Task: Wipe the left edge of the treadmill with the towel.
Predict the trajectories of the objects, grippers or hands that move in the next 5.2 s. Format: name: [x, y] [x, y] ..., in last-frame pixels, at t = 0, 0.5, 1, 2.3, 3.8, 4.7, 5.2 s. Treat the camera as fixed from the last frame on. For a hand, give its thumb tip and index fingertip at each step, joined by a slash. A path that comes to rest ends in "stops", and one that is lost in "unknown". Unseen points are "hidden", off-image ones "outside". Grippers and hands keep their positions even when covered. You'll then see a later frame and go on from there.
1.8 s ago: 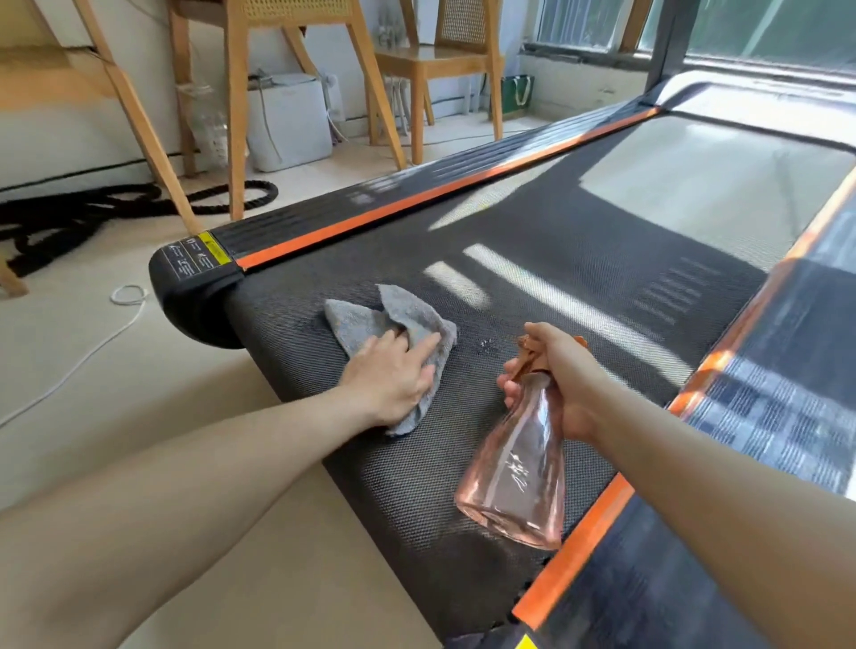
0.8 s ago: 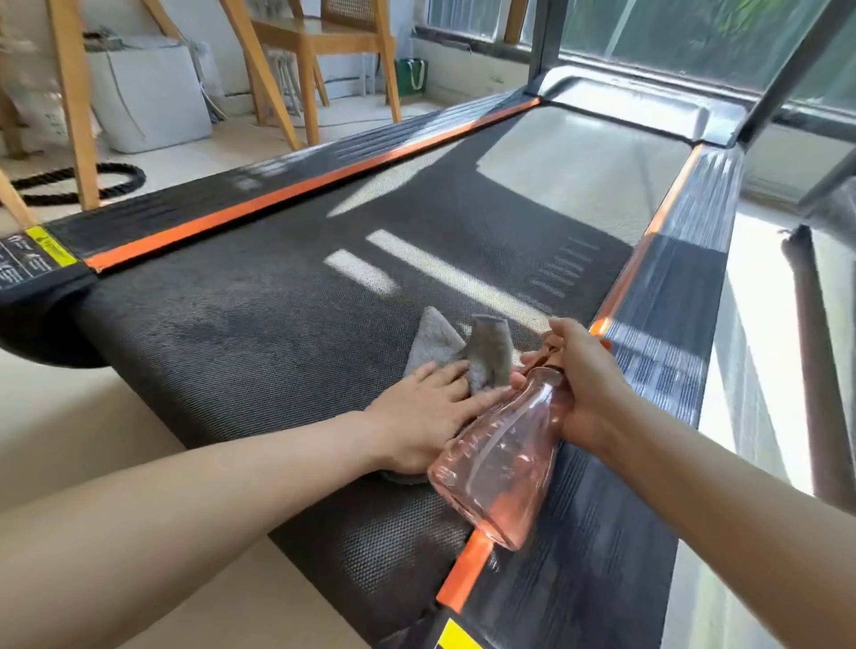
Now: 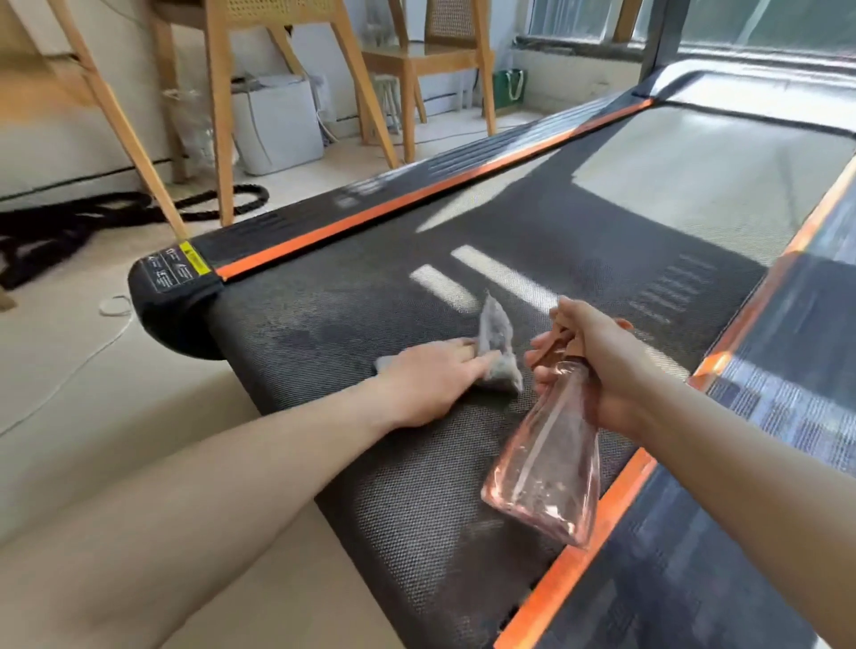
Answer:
gray towel: [487, 353] [432, 356] [402, 330] [313, 302] [308, 293] [269, 281] [259, 278]
pink translucent spray bottle: [555, 435] [505, 455] [508, 444] [336, 340] [349, 324] [207, 176] [215, 184]
left hand: [458, 376]/[498, 343] [419, 412]/[449, 356] [384, 359]/[412, 319] [309, 326]/[341, 297] [375, 306]/[386, 301] [234, 196]/[217, 172] [245, 201]/[217, 178]
right hand: [551, 300]/[540, 334] [488, 303]/[482, 334] [481, 290]/[472, 337] [332, 237]/[337, 261] [361, 221]/[352, 243] [218, 197]/[264, 191] [212, 307]/[228, 264]

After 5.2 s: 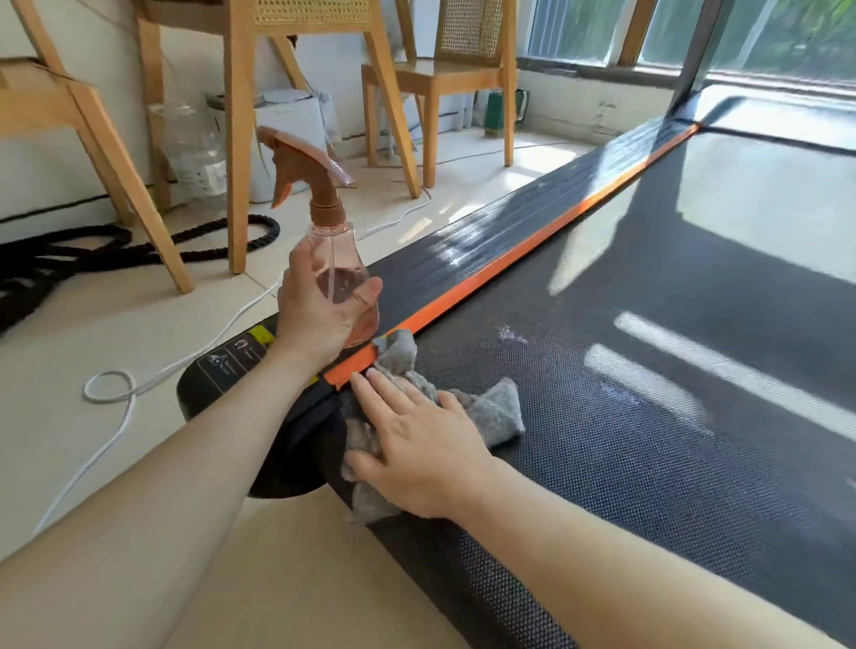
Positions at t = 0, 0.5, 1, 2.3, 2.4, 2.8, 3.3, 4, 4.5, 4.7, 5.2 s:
gray towel: [441, 408] [506, 383] [555, 355] [484, 358] [485, 355] [449, 353] [462, 339] [430, 297] [446, 267] [439, 285] [358, 282]
pink translucent spray bottle: [334, 254] [337, 259] [341, 253] [341, 253] [352, 250] [381, 270] [500, 376] [524, 394] [505, 407] [504, 408] [479, 395]
left hand: [379, 277]/[325, 242] [367, 318]/[298, 239] [426, 407]/[468, 354] [382, 231]/[319, 201] [394, 239]/[347, 223] [411, 298]/[413, 251] [452, 353]/[493, 324] [371, 279]/[393, 258] [431, 271]/[417, 263] [411, 296]/[440, 262] [337, 275]/[335, 280]
right hand: [347, 444]/[354, 369] [430, 370]/[432, 358] [500, 349]/[507, 339] [417, 360]/[417, 354] [422, 364]/[422, 357] [356, 238]/[392, 177] [508, 260]/[490, 306] [534, 291]/[516, 317] [529, 296]/[495, 338] [535, 301]/[512, 332] [475, 281]/[458, 327]

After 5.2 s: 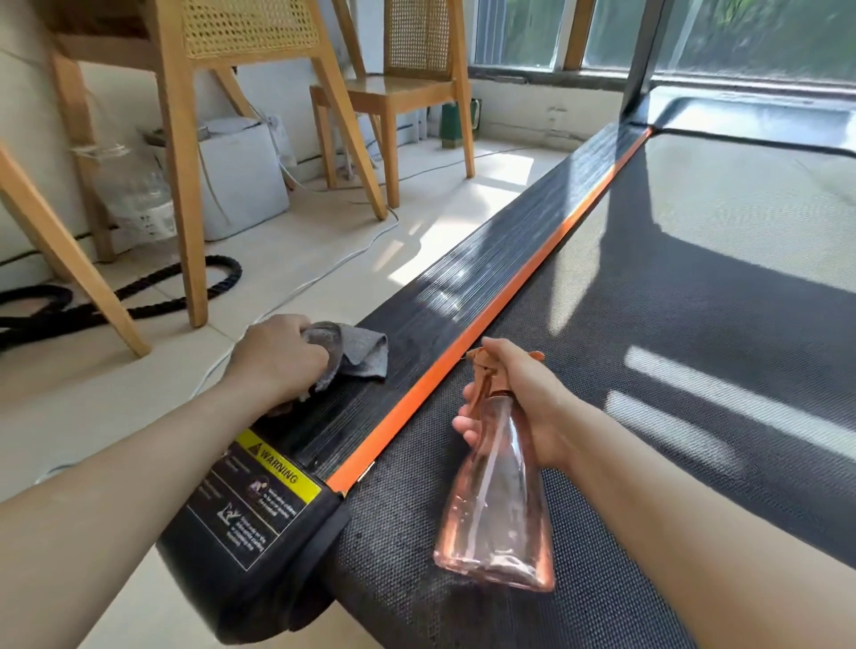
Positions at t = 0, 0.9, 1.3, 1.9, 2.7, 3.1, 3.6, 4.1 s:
gray towel: [341, 353] [341, 330] [315, 328] [339, 384] [432, 317] [464, 306] [464, 297] [467, 335]
pink translucent spray bottle: [498, 475] [481, 505] [473, 521] [499, 434] [565, 413] [582, 423] [553, 405] [508, 397]
left hand: [316, 348]/[313, 351] [328, 297]/[333, 327] [315, 274]/[332, 308] [352, 354]/[340, 356] [427, 346]/[428, 300] [462, 341]/[466, 303] [463, 316]/[479, 314] [456, 349]/[480, 316]
right hand: [474, 341]/[461, 393] [421, 364]/[414, 427] [415, 370]/[402, 422] [502, 319]/[486, 354] [586, 304]/[565, 330] [588, 302]/[553, 333] [549, 285]/[529, 315] [511, 285]/[492, 321]

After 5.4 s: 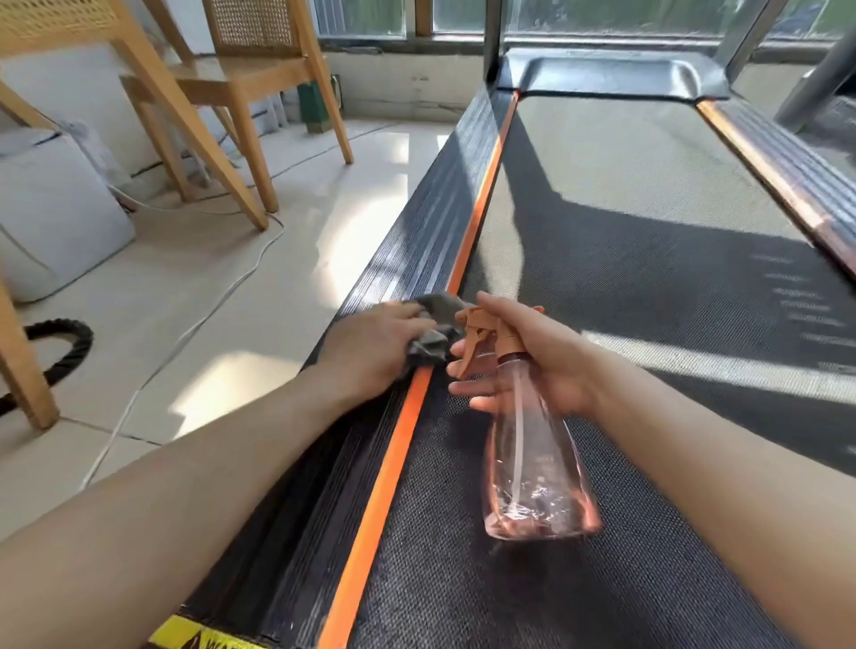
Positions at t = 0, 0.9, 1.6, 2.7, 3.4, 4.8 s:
gray towel: [425, 332] [380, 390] [378, 410] [419, 328] [393, 329] [411, 290]
pink translucent spray bottle: [530, 435] [516, 455] [517, 461] [520, 394] [493, 391] [465, 366]
left hand: [411, 349]/[437, 327] [342, 430]/[388, 375] [367, 441]/[403, 385] [419, 336]/[434, 303] [393, 336]/[392, 301] [406, 291]/[418, 266]
right hand: [468, 301]/[451, 355] [442, 324]/[439, 371] [441, 324]/[445, 382] [501, 259]/[484, 315] [468, 265]/[461, 314] [449, 253]/[433, 296]

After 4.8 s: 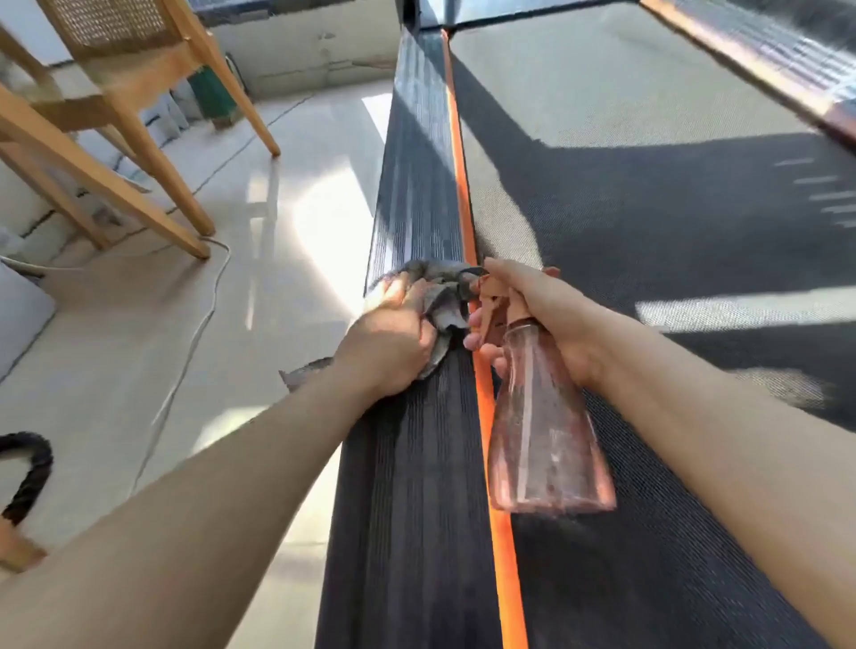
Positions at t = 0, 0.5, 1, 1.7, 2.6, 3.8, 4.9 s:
gray towel: [428, 310] [423, 278] [432, 219] [441, 205] [456, 210] [476, 210] [461, 146]
pink translucent spray bottle: [539, 401] [446, 450] [434, 346] [490, 284] [547, 269] [584, 294] [535, 257]
left hand: [424, 316]/[426, 280] [415, 289]/[407, 252] [426, 221]/[428, 193] [439, 212]/[455, 185] [456, 206]/[480, 193] [497, 262]/[509, 269] [481, 56]/[488, 80]
right hand: [477, 265]/[475, 324] [481, 289]/[456, 335] [506, 235]/[471, 268] [508, 188]/[475, 224] [529, 145]/[522, 199] [552, 160]/[563, 220] [516, 123]/[526, 179]

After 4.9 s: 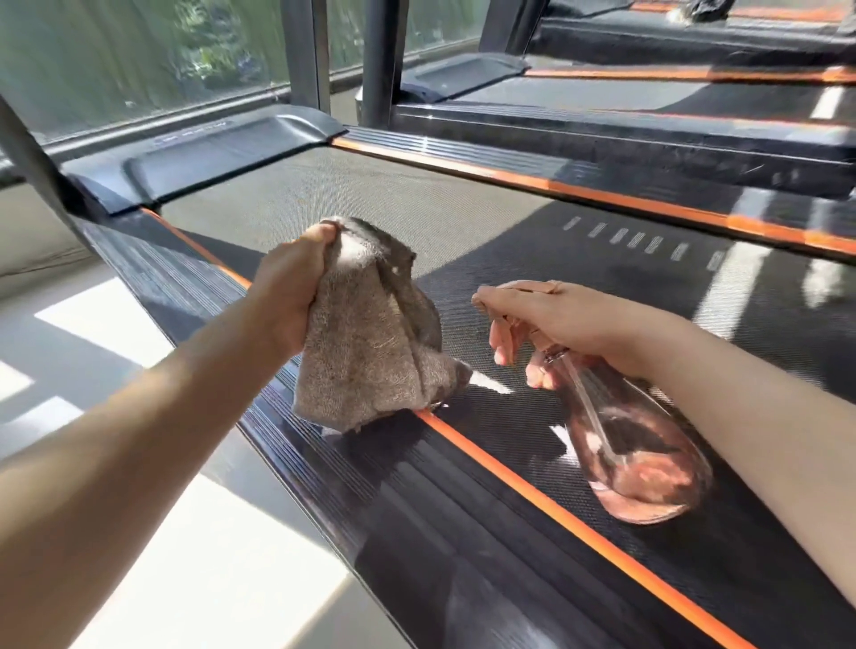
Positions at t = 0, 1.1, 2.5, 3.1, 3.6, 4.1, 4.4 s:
gray towel: [368, 332] [285, 325] [345, 344] [463, 385] [368, 356] [399, 351] [328, 271]
pink translucent spray bottle: [613, 422] [562, 439] [589, 431] [582, 397] [469, 348] [485, 345] [508, 348]
left hand: [346, 227]/[361, 249] [271, 356]/[283, 327] [332, 354]/[363, 339] [475, 410]/[516, 400] [403, 385]/[461, 372] [366, 346]/[425, 347] [305, 285]/[332, 276]
right hand: [472, 286]/[487, 334] [388, 324]/[430, 375] [450, 302]/[473, 340] [446, 264]/[457, 316] [395, 242]/[404, 302] [418, 246]/[418, 295] [442, 259]/[454, 288]

